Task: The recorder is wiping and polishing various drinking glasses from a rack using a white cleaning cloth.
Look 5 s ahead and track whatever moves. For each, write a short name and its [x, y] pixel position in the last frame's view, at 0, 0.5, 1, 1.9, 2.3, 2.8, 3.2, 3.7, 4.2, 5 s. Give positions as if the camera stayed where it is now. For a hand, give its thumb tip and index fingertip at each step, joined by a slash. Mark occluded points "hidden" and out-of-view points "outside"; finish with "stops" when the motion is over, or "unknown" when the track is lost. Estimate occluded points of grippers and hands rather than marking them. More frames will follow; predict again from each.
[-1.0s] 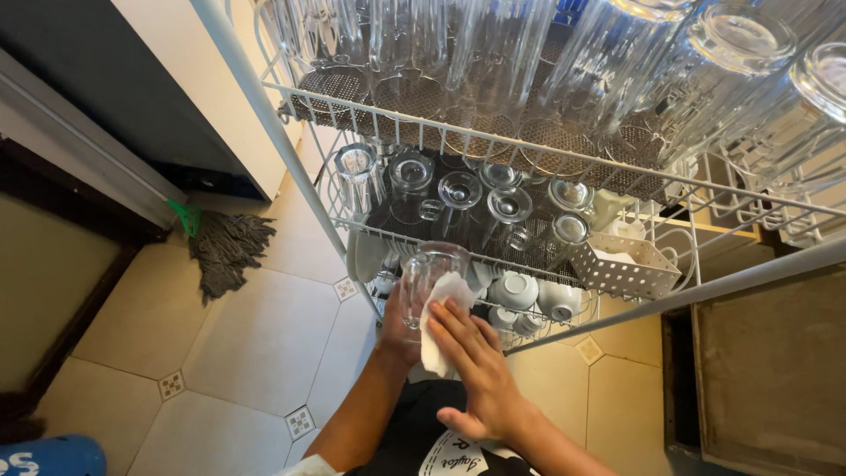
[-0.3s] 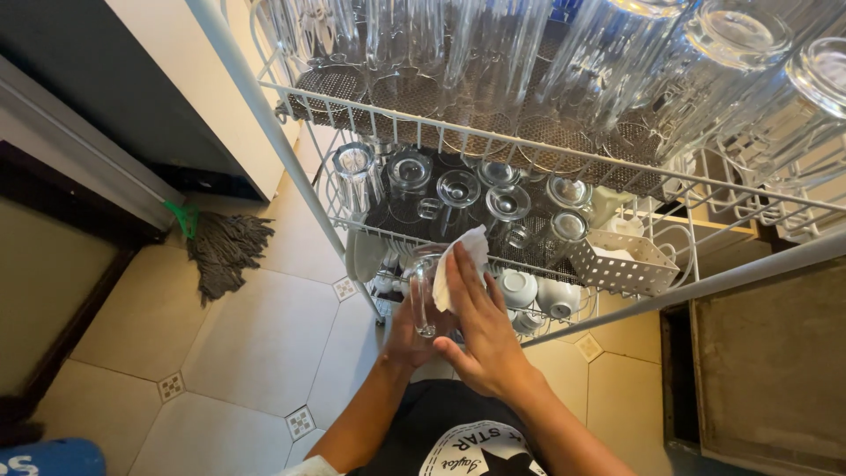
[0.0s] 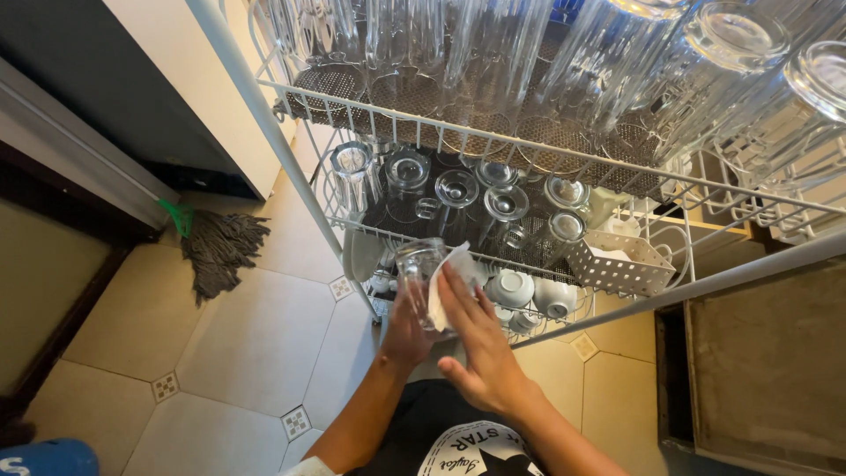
clear glass mug with handle: [426, 284] [417, 276] [429, 292] [431, 298] [449, 290] [452, 279] [427, 273] [432, 272] [444, 281] [419, 271]
white cleaning cloth: [451, 284] [450, 310] [455, 294] [448, 308] [464, 300] [472, 285] [456, 298] [450, 290] [459, 261] [441, 287]
left hand: [411, 282]/[435, 261] [401, 276]/[435, 260] [414, 289]/[456, 269] [405, 301]/[424, 245] [418, 285]/[430, 255] [443, 289]/[444, 257] [392, 269]/[418, 246] [401, 269]/[420, 248] [423, 275]/[442, 262] [372, 268]/[404, 242]
right hand: [437, 359]/[444, 275] [439, 381]/[446, 303] [439, 359]/[451, 286] [432, 342]/[440, 303] [457, 318]/[457, 289] [440, 325]/[467, 279] [426, 356]/[443, 294] [432, 344]/[426, 303] [446, 305]/[454, 248] [449, 331]/[455, 280]

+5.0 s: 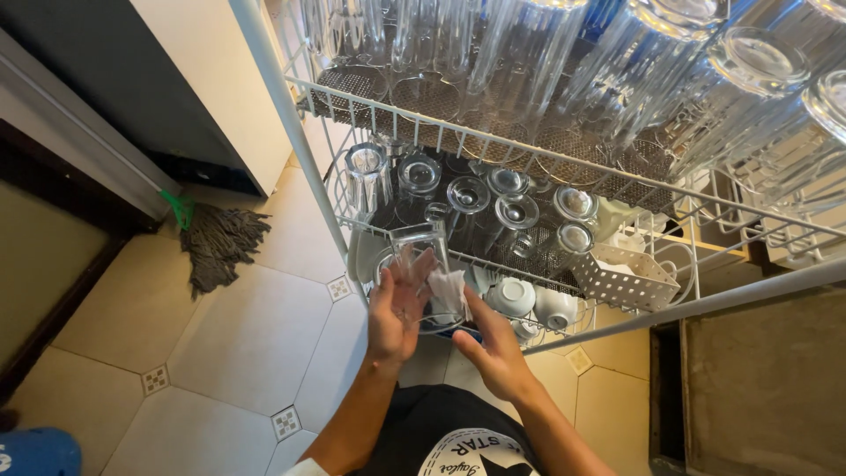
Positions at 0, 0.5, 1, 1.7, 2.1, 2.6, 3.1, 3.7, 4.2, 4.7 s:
clear glass mug with handle: [427, 275] [428, 274] [463, 300] [485, 304] [466, 304] [441, 298] [440, 296] [443, 305] [445, 308] [426, 306]
white cleaning cloth: [448, 292] [467, 303] [468, 306] [486, 309] [487, 313] [463, 317] [445, 340] [437, 323] [443, 277] [428, 325]
left hand: [381, 270]/[413, 245] [384, 263]/[427, 239] [424, 278]/[455, 270] [459, 298]/[450, 265] [475, 302]/[451, 263] [411, 269]/[452, 261] [407, 268]/[461, 269] [420, 280]/[452, 281] [420, 284]/[445, 273] [400, 276]/[430, 267]
right hand: [455, 336]/[462, 287] [480, 315]/[470, 304] [497, 302]/[466, 293] [487, 310]/[472, 300] [453, 332]/[467, 301] [438, 362]/[471, 306] [431, 384]/[443, 324] [436, 361]/[439, 301] [448, 306]/[458, 251] [426, 365]/[442, 296]

